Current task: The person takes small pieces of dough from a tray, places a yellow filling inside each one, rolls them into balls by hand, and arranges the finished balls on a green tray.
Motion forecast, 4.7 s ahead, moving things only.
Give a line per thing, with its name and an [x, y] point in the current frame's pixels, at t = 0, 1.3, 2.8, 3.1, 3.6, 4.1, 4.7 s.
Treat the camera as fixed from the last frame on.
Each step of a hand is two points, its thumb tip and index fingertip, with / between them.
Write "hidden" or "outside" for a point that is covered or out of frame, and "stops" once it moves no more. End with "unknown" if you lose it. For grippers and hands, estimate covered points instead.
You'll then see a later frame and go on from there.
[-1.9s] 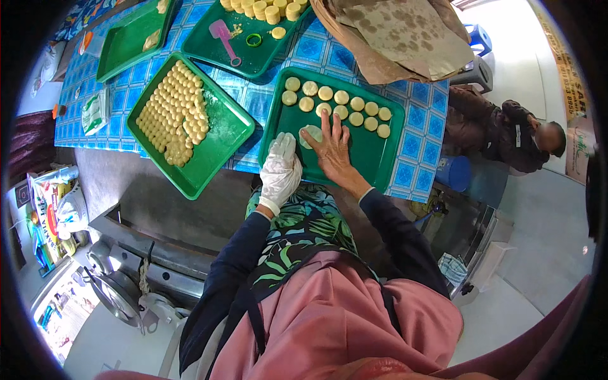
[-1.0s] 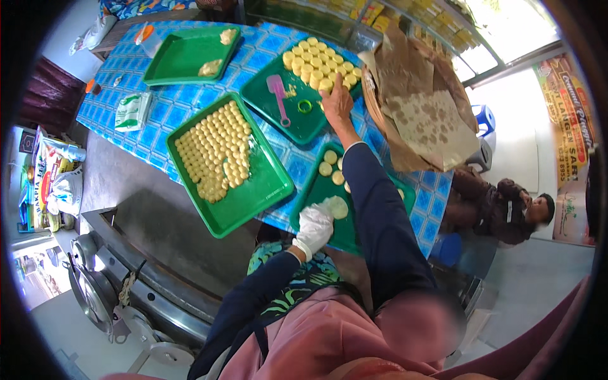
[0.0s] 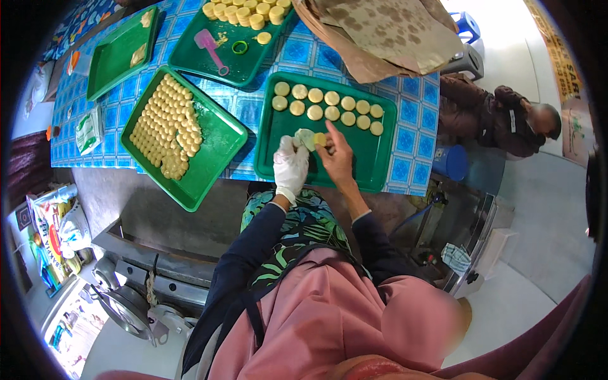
pale dough wrapper shaped into a ball: [305, 139] [303, 140] [315, 158] [310, 164] [312, 171] [310, 173] [318, 170]
yellow filling disc: [320, 140] [306, 141] [317, 154] hidden hidden hidden hidden
left hand: [302, 145]/[299, 148] [302, 150]/[301, 145] [314, 153]/[320, 141] [315, 167]/[312, 142] [317, 170]/[315, 142] [305, 162]/[303, 141] [312, 159]/[322, 154]
right hand: [316, 146]/[327, 122] [306, 141]/[307, 136] [325, 154]/[319, 145] [321, 164]/[316, 158] [321, 163]/[318, 163] [324, 161]/[311, 161] [328, 148]/[305, 148]

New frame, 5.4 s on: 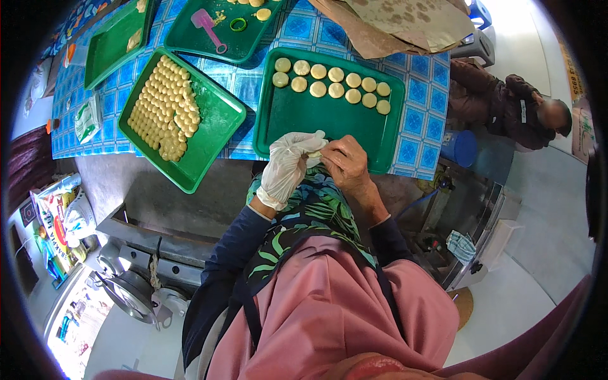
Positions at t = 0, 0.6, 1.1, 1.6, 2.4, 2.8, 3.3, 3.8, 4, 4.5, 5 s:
pale dough wrapper shaped into a ball: [315, 153] [310, 138] [308, 130] [308, 132] [323, 121] [310, 128] [310, 138] [299, 130] [282, 99] [277, 96] [277, 96]
left hand: [312, 143]/[318, 138] [315, 139]/[316, 131] [298, 125]/[302, 114] [308, 135]/[310, 119] [304, 122]/[319, 108] [300, 126]/[306, 110] [303, 141]/[313, 127] [264, 126]/[274, 111] [215, 138]/[230, 121] [196, 150]/[209, 135] [182, 154]/[196, 140]
right hand: [322, 159]/[325, 155] [321, 146]/[322, 138] [337, 137]/[334, 135] [318, 133]/[314, 124] [355, 115]/[345, 83] [314, 138]/[328, 110] [308, 147]/[311, 119] [303, 126]/[308, 110] [286, 95]/[295, 77] [293, 101]/[292, 80] [196, 87]/[190, 81]

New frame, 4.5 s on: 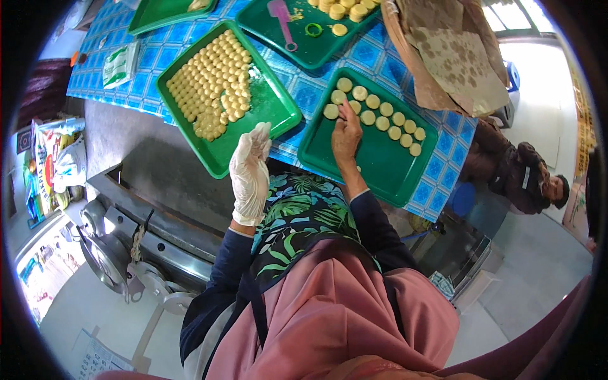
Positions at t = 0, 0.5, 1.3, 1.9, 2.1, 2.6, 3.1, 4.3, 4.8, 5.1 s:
pale dough wrapper shaped into a ball: hidden hidden [248, 86] [262, 84] [255, 97] [352, 109] [372, 152] hidden [371, 158] [373, 158]
left hand: [243, 138]/[258, 127] [227, 137]/[243, 127] [196, 136]/[206, 128] [102, 190]/[100, 177] [234, 119]/[226, 102] [232, 111]/[239, 93] [350, 173]/[362, 150] [342, 161]/[350, 152] [368, 176]/[372, 146] [365, 178]/[369, 151]
right hand: [339, 120]/[345, 100] [253, 74]/[249, 66] [252, 84]/[249, 81] [270, 78]/[263, 73] [263, 92]/[260, 85] [347, 114]/[347, 103] [375, 163]/[373, 150] [374, 126]/[372, 107] [380, 165]/[372, 145] [383, 171]/[374, 151]

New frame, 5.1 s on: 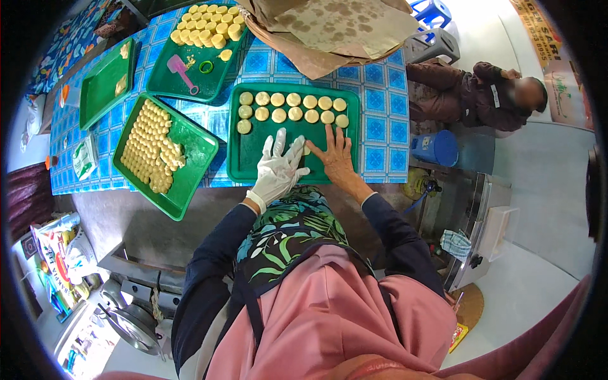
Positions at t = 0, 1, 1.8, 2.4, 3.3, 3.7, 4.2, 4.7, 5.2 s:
yellow filling disc: [225, 55] [225, 55] [225, 55] [225, 55] [229, 56] [321, 143] [312, 144] [300, 146] [304, 148]
left hand: [305, 171]/[299, 144] [281, 160]/[282, 150] [306, 169]/[297, 144] [297, 161]/[293, 152] [298, 156]/[294, 156] [299, 154]/[290, 155] [297, 150]/[293, 156] [289, 151]/[285, 159] [292, 140]/[297, 148]
right hand: [328, 156]/[308, 142] [314, 148]/[295, 139] [325, 166]/[305, 154] [271, 94]/[259, 87] [231, 66]/[231, 49] [317, 150]/[323, 134] [309, 154]/[311, 135] [305, 152]/[299, 138] [300, 151]/[301, 142]

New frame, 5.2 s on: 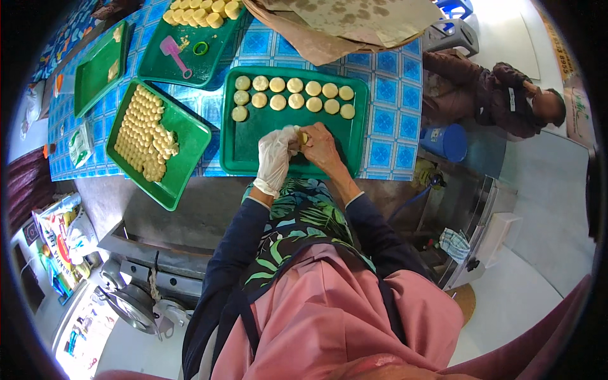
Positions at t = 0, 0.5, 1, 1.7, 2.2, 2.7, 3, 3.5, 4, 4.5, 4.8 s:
pale dough wrapper shaped into a ball: [301, 140] [299, 135] [300, 134] [297, 134] [308, 140] [312, 157] [306, 162] [306, 162] [302, 147] [302, 157] [304, 156]
yellow filling disc: [304, 138] [300, 136] [301, 129] [297, 133] [308, 139] [312, 156] hidden hidden hidden hidden hidden
left hand: [291, 130]/[297, 138] [294, 143]/[296, 145] [300, 134]/[303, 130] [296, 138]/[299, 130] [299, 140]/[303, 130] [304, 153]/[312, 135] [307, 161]/[312, 137] [303, 156]/[308, 136] [302, 149]/[308, 136] [290, 141]/[307, 139] [298, 155]/[302, 148]
right hand: [301, 140]/[302, 130] [302, 139]/[302, 130] [309, 138]/[305, 131] [307, 135]/[308, 134] [324, 142]/[321, 129] [323, 153]/[313, 140] [319, 160]/[312, 153] [316, 162]/[310, 148] [304, 164]/[313, 134] [328, 129]/[295, 133] [311, 155]/[310, 144]

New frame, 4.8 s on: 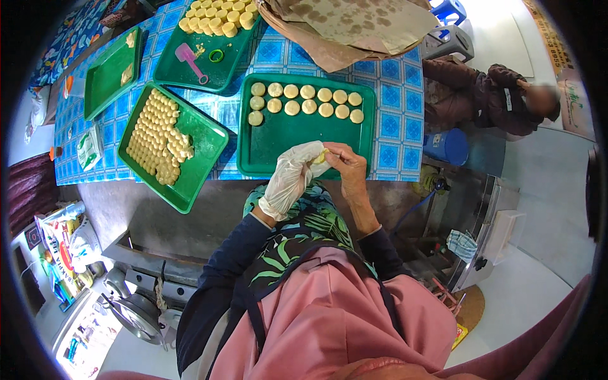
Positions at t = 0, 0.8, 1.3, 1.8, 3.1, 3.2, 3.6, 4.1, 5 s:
pale dough wrapper shaped into a ball: [320, 157] [327, 139] [325, 147] [318, 144] [328, 136] [328, 137] [327, 138] [329, 146] [332, 140]
left hand: [315, 155]/[318, 149] [316, 135]/[323, 126] [319, 142]/[325, 135] [310, 137]/[325, 129] [310, 130]/[332, 119] [313, 131]/[334, 122] [317, 129]/[330, 120] [324, 134]/[330, 122] [317, 123]/[334, 116]
right hand: [325, 156]/[324, 147] [328, 151]/[331, 136] [326, 153]/[329, 140] [331, 154]/[329, 137] [335, 154]/[354, 125] [324, 154]/[349, 125] [321, 149]/[347, 119] [327, 161]/[344, 121] [333, 154]/[353, 119]

